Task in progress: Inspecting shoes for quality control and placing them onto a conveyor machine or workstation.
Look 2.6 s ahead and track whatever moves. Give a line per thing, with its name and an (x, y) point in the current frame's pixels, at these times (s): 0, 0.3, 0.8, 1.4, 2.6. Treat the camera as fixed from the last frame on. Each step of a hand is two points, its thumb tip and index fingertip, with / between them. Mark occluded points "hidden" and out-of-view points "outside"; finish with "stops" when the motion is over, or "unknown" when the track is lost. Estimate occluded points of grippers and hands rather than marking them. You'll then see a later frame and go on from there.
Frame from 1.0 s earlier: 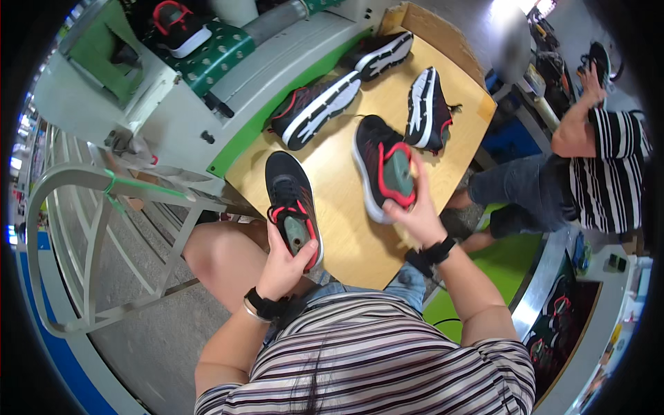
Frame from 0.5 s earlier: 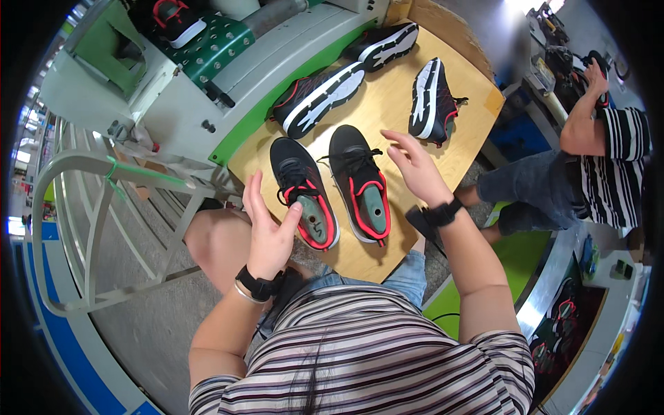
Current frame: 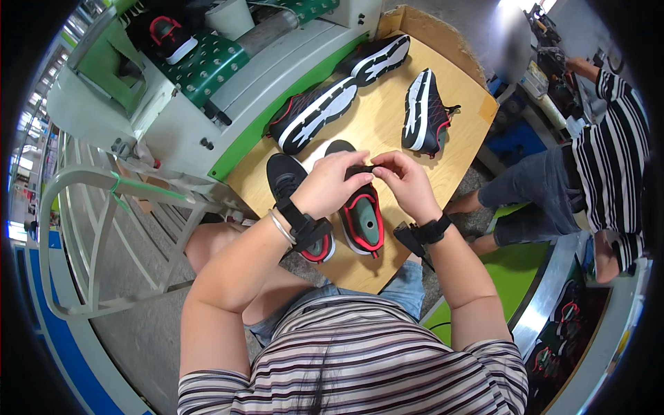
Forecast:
black sneaker with red collar and green last: (356, 199) (358, 200) (357, 200) (350, 190) outside
left hand: (365, 175)/(364, 160) (366, 181)/(363, 175) (355, 177)/(353, 169) (373, 206)/(342, 167) (285, 240)/(276, 211)
right hand: (374, 171)/(373, 164) (389, 166)/(389, 164) (386, 173)/(385, 171) (428, 198)/(427, 190) outside

